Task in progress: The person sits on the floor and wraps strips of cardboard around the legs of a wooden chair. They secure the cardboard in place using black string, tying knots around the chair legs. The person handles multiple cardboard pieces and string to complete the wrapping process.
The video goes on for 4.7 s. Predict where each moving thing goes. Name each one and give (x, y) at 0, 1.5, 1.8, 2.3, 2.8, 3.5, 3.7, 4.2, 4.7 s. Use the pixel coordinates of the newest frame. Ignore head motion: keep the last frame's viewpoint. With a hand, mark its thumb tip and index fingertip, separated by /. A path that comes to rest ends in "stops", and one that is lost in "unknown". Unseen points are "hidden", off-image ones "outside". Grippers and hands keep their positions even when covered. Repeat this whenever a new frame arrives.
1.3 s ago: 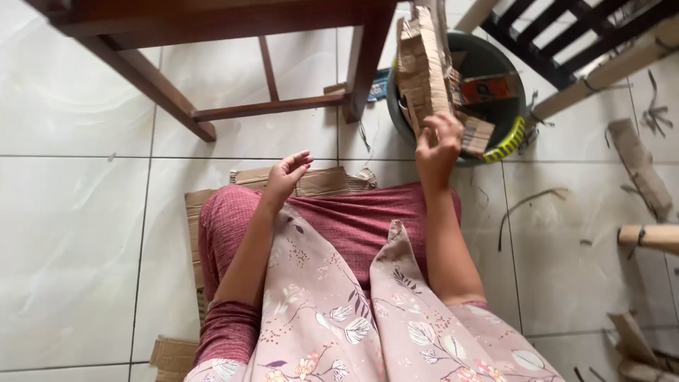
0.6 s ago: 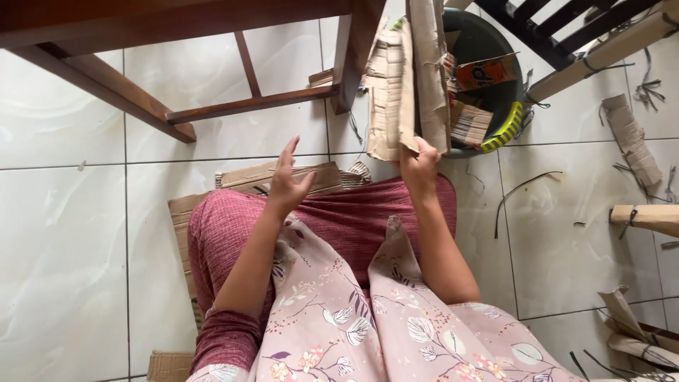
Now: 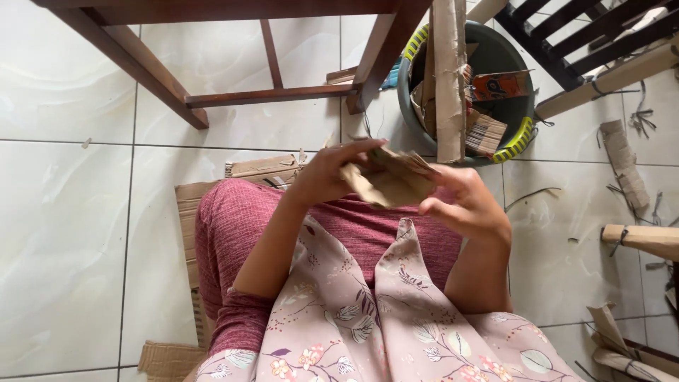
curved brown cardboard piece: (388, 178) (380, 61) (377, 66) (376, 71) (376, 71) (352, 104) (349, 118) (347, 110) (343, 113)
black string: hidden hidden hidden (417, 116) (430, 77) (392, 94) (375, 122) (390, 121) (451, 136)
left hand: (371, 189)/(381, 143) (370, 83)/(346, 56) (369, 93)/(339, 63) (364, 129)/(345, 99) (362, 140)/(355, 115) (345, 144)/(342, 123) (337, 149)/(331, 127) (353, 153)/(345, 127) (353, 151)/(352, 128)
right hand: (414, 212)/(415, 195) (391, 85)/(421, 65) (386, 101)/(404, 83) (409, 112)/(415, 109) (409, 81)/(435, 56) (348, 102)/(366, 83) (347, 127)/(365, 103) (390, 149)/(400, 104) (449, 153)/(459, 127)

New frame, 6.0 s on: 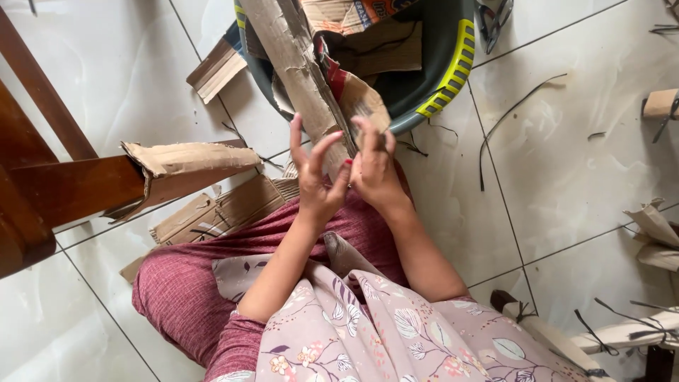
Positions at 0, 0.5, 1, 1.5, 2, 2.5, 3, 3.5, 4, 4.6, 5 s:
long folded cardboard strip: (296, 72) (278, 62) (267, 57) (268, 82) (220, 188) stops
orange printed cardboard piece: (345, 17) (345, 19) (341, 11) (347, 28) (325, 53) stops
black string: (371, 136) (368, 142) (364, 148) (360, 156) (234, 246) (223, 227) (228, 224) (272, 168) (247, 204) (229, 202) (221, 131)
left hand: (350, 158)/(341, 134) (330, 152)/(328, 137) (297, 135)/(296, 108) (323, 159)/(311, 133) (228, 245)/(231, 238) (180, 244)/(200, 248) (205, 231)/(215, 227) (258, 202)/(261, 190) (232, 216)/(237, 209) (183, 232)/(177, 227) (144, 226)/(133, 217)
right hand: (358, 160)/(355, 118) (387, 122)/(371, 122) (353, 103)/(345, 82) (349, 167)/(352, 163) (243, 238)/(245, 244) (275, 216)/(262, 204) (247, 220)/(237, 219) (331, 168)/(325, 167) (259, 203)/(237, 192) (249, 196)/(248, 197) (244, 134)/(240, 138)

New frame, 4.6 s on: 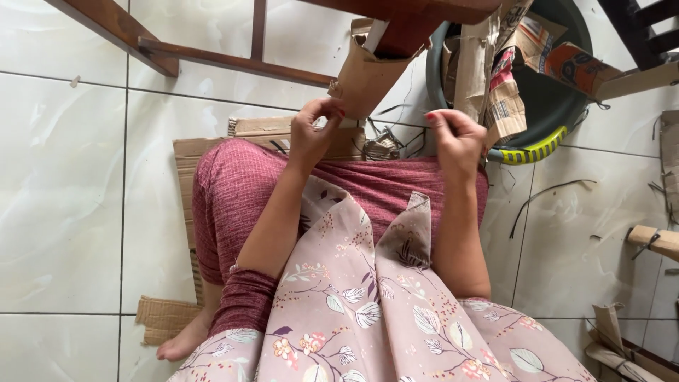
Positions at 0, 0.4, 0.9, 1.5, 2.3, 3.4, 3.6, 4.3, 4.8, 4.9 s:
black string: (403, 109) (447, 50) (403, 84) (403, 78) (374, 81) (366, 89) (366, 91) (367, 73) (378, 71) (383, 70)
left hand: (343, 113)/(345, 105) (323, 86)/(324, 73) (331, 38)/(325, 11) (365, 37)/(369, 25) (346, 73)/(355, 87) (354, 99)/(370, 99) (350, 100)/(367, 96) (359, 76)/(372, 83) (385, 77)/(390, 89) (383, 75)/(391, 83)
right hand: (428, 111)/(427, 112) (467, 62)/(455, 64) (414, 62)/(424, 53) (408, 45)/(410, 45) (373, 77)/(411, 49) (392, 103)/(383, 103) (383, 98)/(374, 97) (385, 84)/(381, 85) (376, 96)/(370, 92) (387, 92)/(386, 73)

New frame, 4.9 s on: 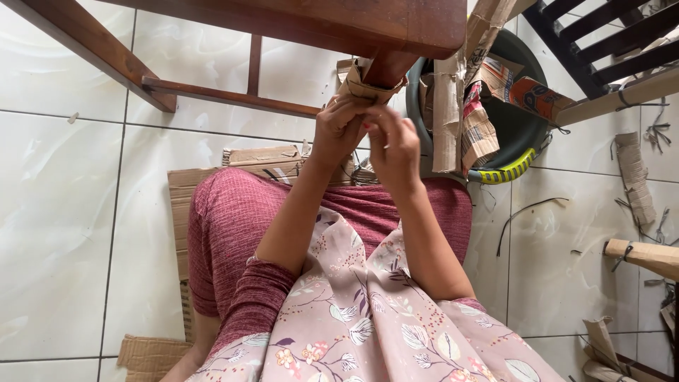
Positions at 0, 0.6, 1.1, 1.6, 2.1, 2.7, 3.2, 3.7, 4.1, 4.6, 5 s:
left hand: (367, 108)/(374, 115) (359, 104)/(367, 108) (357, 108)/(367, 113) (357, 113)/(366, 123) (355, 108)/(357, 114) (350, 91)/(344, 97) (348, 94)/(345, 97) (350, 97)/(340, 89) (360, 93)/(356, 94) (356, 102)/(357, 113) (358, 92)/(356, 101)
right hand: (370, 122)/(369, 106) (377, 114)/(376, 117) (375, 118)/(371, 104) (375, 108)/(376, 108) (380, 107)/(366, 121) (387, 120)/(381, 133) (378, 120)/(370, 127) (380, 122)/(368, 119) (376, 111)/(371, 116) stops

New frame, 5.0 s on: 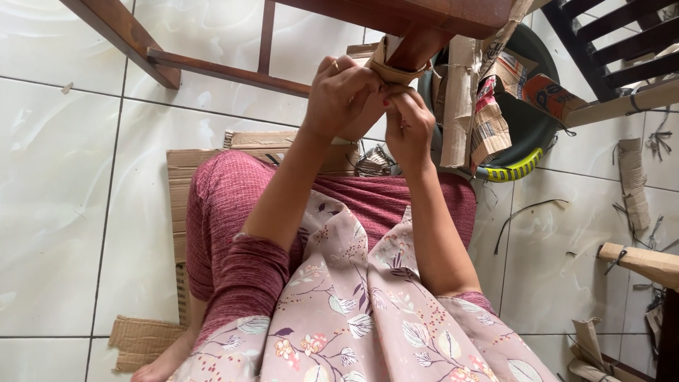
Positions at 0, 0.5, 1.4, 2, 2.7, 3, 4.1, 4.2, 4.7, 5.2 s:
black string: (389, 81) (386, 76) (382, 80) (383, 82) (384, 80) (384, 80) (385, 84) (385, 83) (381, 91) (387, 76)
left hand: (374, 78)/(372, 88) (378, 82)/(375, 80) (366, 84)/(372, 88) (371, 85)/(369, 87) (370, 88)/(370, 69) (376, 90)/(370, 70) (366, 81)/(354, 83) (369, 78)/(352, 81) (367, 86)/(359, 89) (370, 88)/(359, 88)
right hand: (393, 97)/(383, 104) (382, 102)/(378, 105) (389, 87)/(386, 91) (391, 89)/(388, 86) (394, 86)/(385, 86) (393, 89)/(389, 87) (409, 98)/(394, 89) (410, 102)/(395, 89) (386, 96)/(374, 94) (388, 88)/(388, 87)

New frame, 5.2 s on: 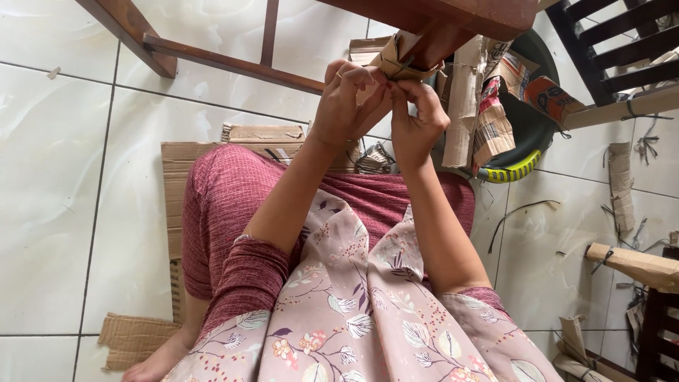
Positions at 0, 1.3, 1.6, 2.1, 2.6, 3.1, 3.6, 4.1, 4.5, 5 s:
black string: (375, 156) (375, 156) (375, 156) (375, 156) (363, 153) (353, 153) (349, 138) (354, 117) (363, 135) (352, 142)
left hand: (381, 86)/(370, 85) (384, 88)/(359, 59) (380, 88)/(358, 65) (383, 78)/(358, 72) (344, 148)/(343, 137) (339, 152)/(341, 142) (339, 136)/(338, 142) (331, 117)/(329, 120) (336, 139)/(336, 133) (348, 127)/(349, 134)
right hand: (398, 86)/(399, 85) (407, 90)/(393, 88) (402, 90)/(393, 90) (408, 90)/(417, 98) (368, 146)/(369, 143) (351, 164)/(352, 160) (357, 147)/(359, 148) (392, 138)/(388, 145) (406, 140)/(401, 142) (361, 151)/(359, 151)

